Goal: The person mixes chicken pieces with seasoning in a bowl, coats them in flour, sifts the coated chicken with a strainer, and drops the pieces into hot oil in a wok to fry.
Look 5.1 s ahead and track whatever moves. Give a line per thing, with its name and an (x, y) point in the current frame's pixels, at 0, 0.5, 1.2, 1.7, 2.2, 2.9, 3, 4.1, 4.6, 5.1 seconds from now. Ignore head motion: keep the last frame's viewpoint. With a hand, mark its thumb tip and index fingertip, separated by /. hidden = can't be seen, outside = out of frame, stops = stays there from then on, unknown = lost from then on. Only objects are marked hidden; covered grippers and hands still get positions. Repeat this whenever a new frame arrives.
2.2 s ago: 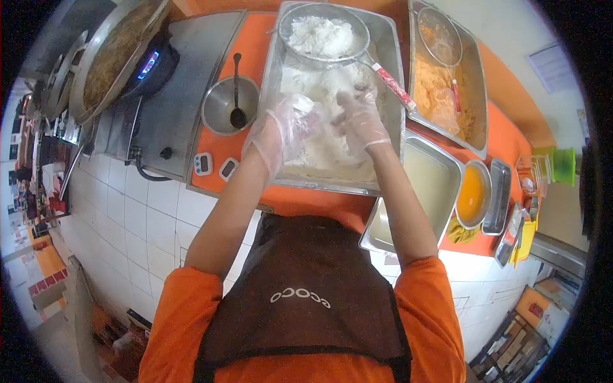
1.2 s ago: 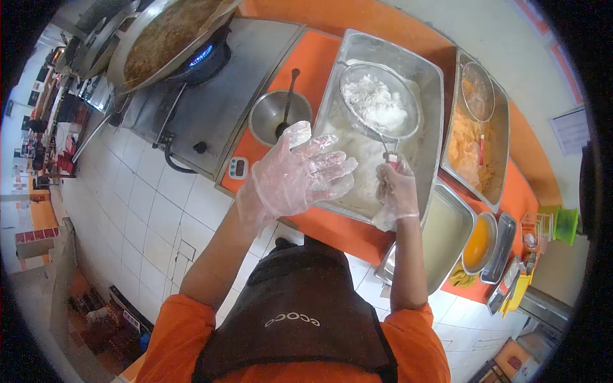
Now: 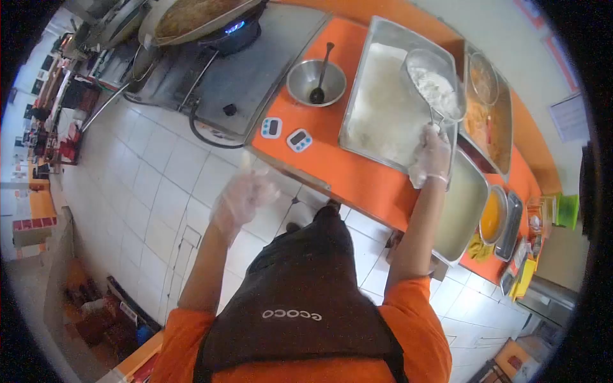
wire mesh strainer with red-and-white handle: (434, 88) (426, 103) (424, 103) (414, 97) (418, 91) (429, 89) (426, 92) (432, 90) (436, 83) (436, 84)
left hand: (261, 185)/(265, 184) (208, 235)/(212, 236) (221, 269)/(227, 268) (216, 271)/(222, 270) (216, 272)/(222, 269) (217, 268)/(224, 266) (218, 267)/(225, 266) (226, 270)/(225, 266) (229, 282)/(225, 277) (226, 286)/(221, 281)
right hand: (428, 126)/(427, 127) (427, 142)/(425, 144) (424, 134)/(423, 136) (413, 137)/(415, 137) (417, 127)/(412, 130) (422, 124)/(417, 123) (428, 128)/(422, 126) (423, 142)/(421, 139) (422, 126)/(418, 129) (422, 132)/(419, 136)

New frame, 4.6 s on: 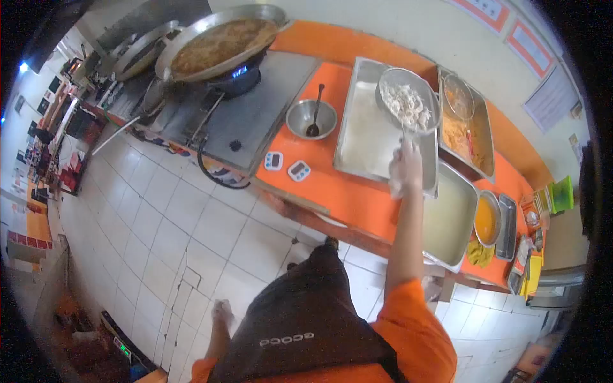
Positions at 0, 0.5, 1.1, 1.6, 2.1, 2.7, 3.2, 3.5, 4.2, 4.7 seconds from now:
wire mesh strainer with red-and-white handle: (408, 101) (409, 103) (407, 103) (403, 103) (406, 105) (407, 103) (406, 100) (398, 78) (389, 81) (383, 142)
left hand: (232, 314)/(227, 309) (228, 318)/(224, 312) (228, 307)/(225, 305) (229, 311)/(225, 305) (225, 306)/(222, 304) (226, 303)/(222, 302) (231, 305)/(228, 302) (232, 298)/(229, 295) (249, 276)/(243, 271) (232, 225)/(239, 228)
right hand: (403, 142)/(400, 146) (404, 149)/(403, 153) (414, 140)/(406, 139) (407, 133)/(402, 136) (408, 145)/(404, 137) (406, 132)/(401, 137) (407, 140)/(406, 138) (408, 107)/(402, 109) (424, 124)/(423, 124) (436, 145)/(436, 146)

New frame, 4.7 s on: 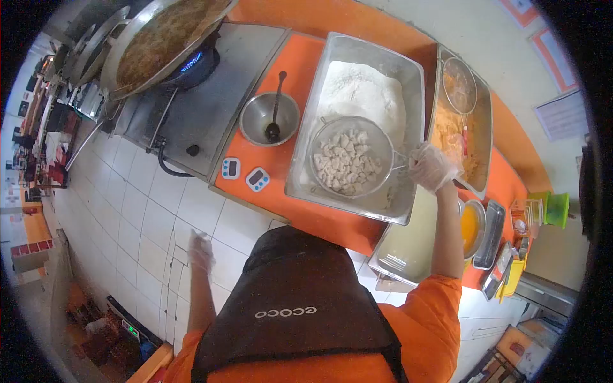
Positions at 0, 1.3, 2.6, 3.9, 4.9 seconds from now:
wire mesh strainer with red-and-white handle: (351, 157) (369, 141) (369, 141) hidden hidden
left hand: (198, 235)/(206, 235) (347, 130)/(360, 125) (282, 102)/(325, 105) (92, 246)/(95, 248) (102, 227)/(103, 228)
right hand: (418, 163)/(418, 163) (384, 153)/(381, 146) (416, 91)/(416, 86) (132, 136)/(133, 114) (36, 137)/(36, 129)

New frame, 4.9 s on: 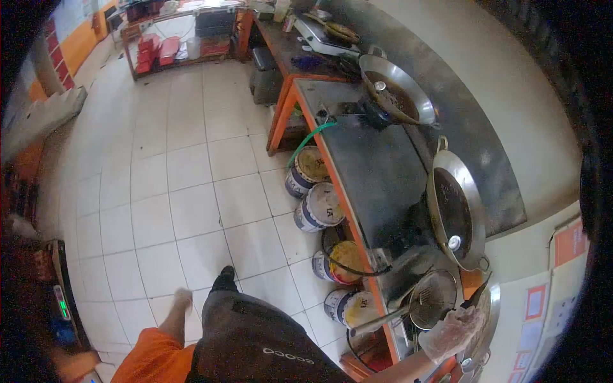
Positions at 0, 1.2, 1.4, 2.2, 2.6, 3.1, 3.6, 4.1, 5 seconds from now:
left hand: (189, 298)/(188, 297) (189, 199)/(188, 201) (185, 189)/(184, 192) (185, 125)/(184, 126) (191, 118)/(190, 120) (185, 126)/(184, 128) stops
right hand: (465, 314)/(475, 308) (328, 161)/(331, 153) (311, 133)/(313, 131) (321, 118)/(317, 118) (325, 122)/(320, 119) (325, 122)/(319, 119) (326, 124)/(320, 121) (325, 123)/(320, 121) (325, 128)/(321, 125)

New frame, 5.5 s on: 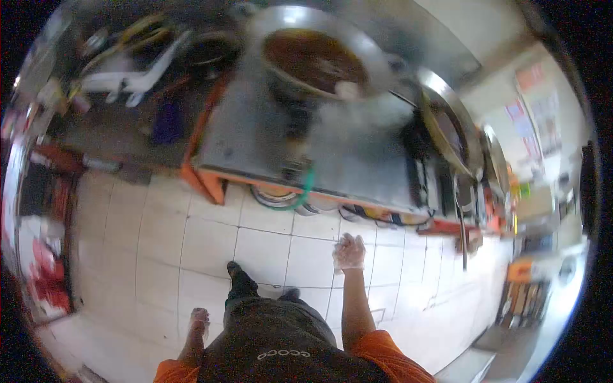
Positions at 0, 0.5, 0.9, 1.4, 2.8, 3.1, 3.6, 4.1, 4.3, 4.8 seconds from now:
left hand: (202, 309)/(203, 309) (294, 284)/(294, 287) (362, 284)/(360, 283) (480, 249)/(478, 247) (517, 198)/(514, 195) (515, 199)/(512, 198) (515, 199)/(513, 198) (515, 198)/(513, 197) (513, 198)/(512, 196) (511, 197)/(510, 192)
right hand: (360, 237)/(348, 236) (423, 328)/(421, 324) (466, 310)/(464, 306) (466, 335)/(464, 333) (517, 206)/(517, 204) (515, 205)/(514, 204) (516, 206)/(515, 205) stops

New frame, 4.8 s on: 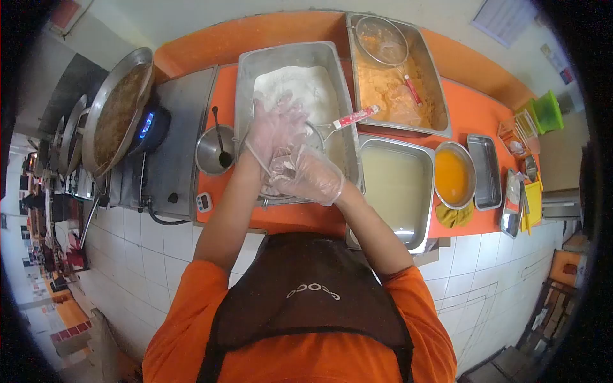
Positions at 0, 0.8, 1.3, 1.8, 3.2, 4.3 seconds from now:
wire mesh strainer with red-and-white handle: (290, 146) (277, 156) (289, 154) (298, 132) (98, 290) (35, 175)
left hand: (301, 125)/(302, 107) (329, 119)/(339, 121) (333, 114)/(348, 119) (329, 187)/(328, 205) (99, 312)/(103, 317) (34, 190)/(35, 192)
right hand: (279, 183)/(280, 171) (414, 212)/(414, 206) (419, 220)/(418, 216) (414, 206)/(413, 203) (53, 273)/(53, 265) (35, 177)/(33, 169)

